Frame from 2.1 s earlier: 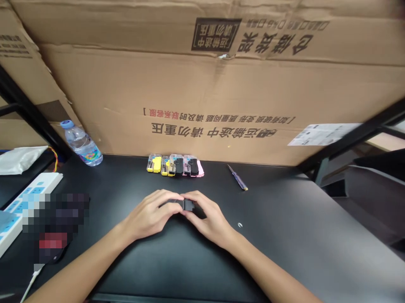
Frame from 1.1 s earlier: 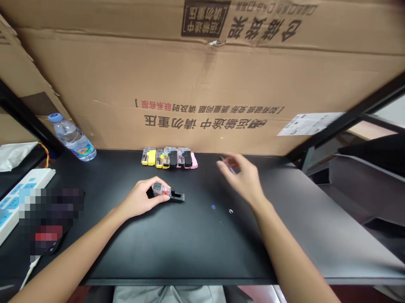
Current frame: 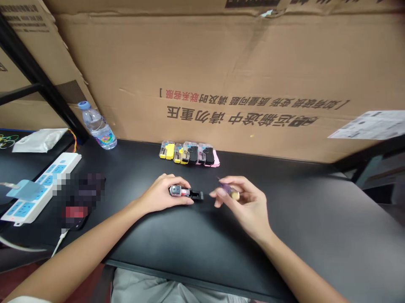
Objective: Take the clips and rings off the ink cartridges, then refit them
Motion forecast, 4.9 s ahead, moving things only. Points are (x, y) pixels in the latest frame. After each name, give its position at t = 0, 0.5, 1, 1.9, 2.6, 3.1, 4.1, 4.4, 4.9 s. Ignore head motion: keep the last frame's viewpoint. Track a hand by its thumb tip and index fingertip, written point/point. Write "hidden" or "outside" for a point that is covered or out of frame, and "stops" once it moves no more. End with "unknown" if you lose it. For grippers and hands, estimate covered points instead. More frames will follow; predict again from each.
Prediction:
purple tester screwdriver: (228, 190) (222, 188) (225, 191) (220, 194) (218, 193) (229, 186) (214, 187) (232, 179) (207, 196)
clear ink cartridge: (179, 191) (182, 194) (182, 196) (178, 187) (180, 190) (178, 188) (162, 166) (173, 170) (193, 184)
black cartridge clip: (196, 195) (200, 205) (200, 205) (195, 192) (196, 193) (195, 194) (175, 166) (186, 175) (199, 192)
left hand: (192, 203)/(189, 190) (194, 212)/(194, 197) (195, 211)/(196, 197) (188, 199)/(190, 184) (189, 199)/(191, 185) (189, 201)/(191, 182) (176, 171)/(164, 162) (183, 178)/(173, 169) (193, 194)/(190, 185)
right hand: (217, 190)/(220, 183) (219, 190)/(209, 186) (219, 192)/(211, 189) (216, 195)/(207, 194) (208, 193)/(207, 193) (220, 185)/(218, 182) (209, 189)/(206, 189) (228, 176)/(223, 178) (201, 195)/(197, 192)

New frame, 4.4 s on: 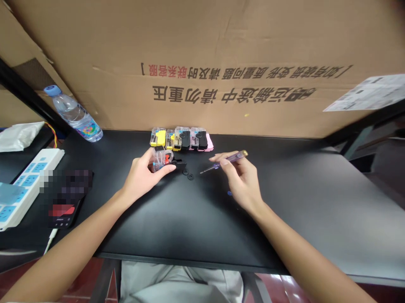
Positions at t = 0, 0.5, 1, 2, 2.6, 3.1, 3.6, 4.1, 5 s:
purple tester screwdriver: (225, 162) (201, 181) (200, 182) (205, 180) (235, 146) (232, 150) (209, 153) (206, 157) (200, 167)
clear ink cartridge: (163, 158) (186, 170) (183, 173) (176, 290) (105, 167) (106, 176) (96, 155) (76, 169) (76, 169)
black cartridge clip: (177, 162) (193, 178) (188, 179) (191, 189) (229, 150) (222, 146) hidden hidden (223, 153)
clear ink cartridge: (195, 137) (195, 137) (195, 137) (195, 137) (195, 137) (195, 137) (195, 137) (196, 137) (163, 157)
black cartridge clip: (202, 140) (202, 140) (202, 140) (202, 140) (202, 140) (202, 140) (202, 140) (203, 141) (178, 162)
left hand: (174, 166)/(164, 157) (185, 180)/(182, 172) (182, 175)/(180, 174) (178, 175)/(180, 167) (134, 141)/(126, 126) (135, 147)/(137, 150) (135, 150)/(129, 138) (132, 147)/(133, 136) (154, 151)/(157, 143)
right hand: (221, 159)/(216, 161) (194, 181)/(190, 178) (194, 179)/(189, 180) (189, 178)/(198, 186) (228, 145)/(225, 150) (229, 149)/(226, 155) (203, 152)/(202, 135) (207, 147)/(202, 133) (188, 168)/(184, 162)

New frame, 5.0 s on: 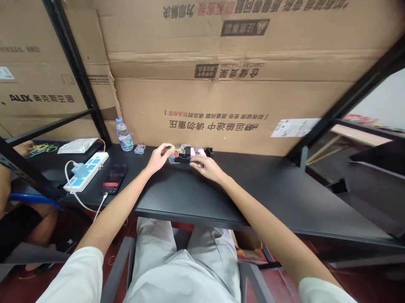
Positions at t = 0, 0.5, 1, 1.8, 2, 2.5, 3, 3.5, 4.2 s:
purple tester screwdriver: (199, 164) (201, 167) (192, 172) (203, 163) stops
clear ink cartridge: (177, 156) (176, 165) (175, 163) (176, 163) (177, 164) (177, 164) (177, 165) (178, 166) (167, 154)
black cartridge clip: (185, 159) (185, 170) (188, 170) (188, 170) (189, 172) (188, 172) (188, 173) (191, 175) (180, 159)
left hand: (173, 150)/(174, 148) (178, 159)/(177, 156) (183, 171)/(181, 163) (185, 172)/(182, 166) (185, 173)/(181, 166) (186, 172)/(182, 168) (185, 173)/(182, 168) (187, 175)/(184, 170) (178, 160)/(173, 159)
right hand: (191, 164)/(189, 162) (196, 168)/(192, 167) (186, 174)/(184, 167) (204, 151)/(195, 160) (199, 153)/(197, 160) (194, 160)/(195, 164) (192, 156)/(196, 166) (195, 152)/(196, 163) (191, 159)/(194, 166)

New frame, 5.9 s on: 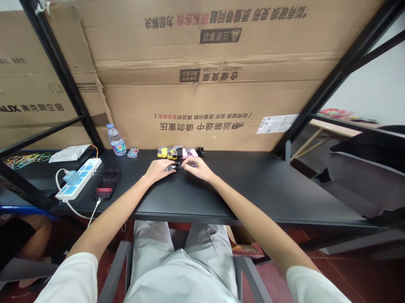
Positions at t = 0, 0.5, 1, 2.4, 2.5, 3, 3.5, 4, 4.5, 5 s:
purple tester screwdriver: (191, 165) (190, 165) (185, 165) (196, 159) (198, 159) (187, 165) (190, 162) (191, 163) (225, 151) (218, 155)
clear ink cartridge: (170, 167) (171, 167) (172, 167) (163, 155) (165, 156) (171, 158) (171, 157) (175, 159) (149, 151) (149, 153)
black cartridge clip: (177, 166) (178, 166) (178, 165) (173, 157) (175, 158) (178, 165) (178, 163) (181, 161) (215, 151) (207, 151)
left hand: (174, 171)/(175, 163) (175, 170)/(176, 164) (177, 172)/(177, 164) (171, 163)/(168, 153) (172, 164)/(170, 154) (176, 165)/(175, 159) (175, 161)/(175, 158) (177, 163)/(178, 161) (150, 153)/(144, 145) (153, 154)/(150, 151)
right hand: (183, 165)/(183, 168) (182, 165)/(181, 167) (183, 161)/(182, 165) (190, 153)/(189, 165) (195, 150)/(188, 160) (180, 167)/(179, 165) (181, 161)/(180, 163) (182, 162)/(186, 168) (218, 149)/(219, 153) (210, 154)/(213, 158)

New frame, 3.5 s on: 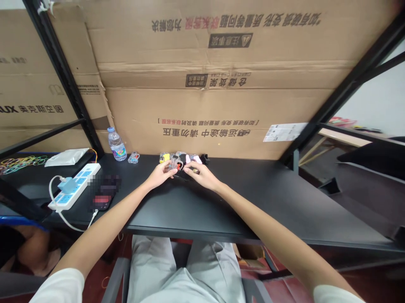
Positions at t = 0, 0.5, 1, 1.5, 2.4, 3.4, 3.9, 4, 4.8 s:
purple tester screwdriver: (194, 170) (195, 171) (230, 159) (222, 163) (190, 166) (202, 179) (201, 175) (197, 177) (208, 167)
clear ink cartridge: (175, 165) (178, 167) (150, 158) (150, 160) (143, 155) (146, 155) stops
black cartridge clip: (182, 172) (185, 170) (219, 158) (211, 158) (209, 155) stops
clear ink cartridge: (178, 156) (178, 156) (178, 156) (178, 156) (180, 156) (174, 166) (172, 171) (173, 172) (175, 177)
black cartridge clip: (183, 157) (183, 157) (183, 157) (183, 157) (183, 158) (185, 169) (181, 178) (182, 179) (186, 179)
left hand: (178, 169)/(178, 165) (181, 171)/(181, 168) (152, 159)/(145, 150) (155, 160)/(151, 156) (162, 170)/(157, 155) (176, 167)/(175, 160) (179, 176)/(175, 172) (180, 177)/(176, 173) (183, 186)/(176, 180)
right hand: (185, 169)/(183, 171) (185, 170)/(189, 177) (223, 156)/(224, 160) (214, 161)/(217, 165) (187, 165)/(185, 160) (193, 176)/(193, 174) (195, 172)/(190, 172) (193, 174)/(186, 174) (209, 155)/(197, 167)

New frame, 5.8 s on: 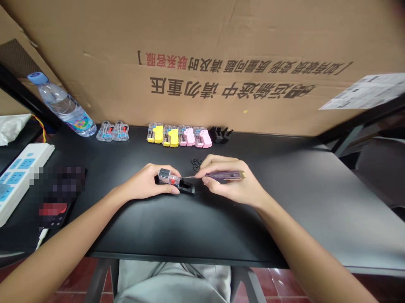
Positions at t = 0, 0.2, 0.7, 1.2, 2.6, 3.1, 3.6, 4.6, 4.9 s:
purple tester screwdriver: (218, 176) (213, 179) (224, 164) (210, 166) (202, 171) (199, 170) (198, 175) (198, 176) (197, 180)
clear ink cartridge: (169, 178) (168, 177) (168, 178) (166, 181) (164, 176) (164, 176) (159, 173) (175, 162) (175, 163)
black cartridge clip: (187, 188) (186, 187) (186, 187) (186, 188) (177, 167) (176, 166) (173, 167) (181, 171) (180, 174)
left hand: (180, 192)/(179, 180) (180, 192)/(179, 180) (180, 192)/(183, 174) (179, 195)/(184, 179) (173, 175)/(176, 166) (173, 174)/(176, 166) (168, 177)/(171, 162) (178, 172)/(175, 163) (178, 170)/(176, 165)
right hand: (201, 178)/(195, 180) (196, 181)/(190, 182) (205, 158)/(202, 166) (196, 165)/(193, 171) (187, 169)/(184, 171) (185, 166)/(183, 171) (184, 172)/(183, 177) (183, 176)/(182, 176) (183, 179)/(181, 180)

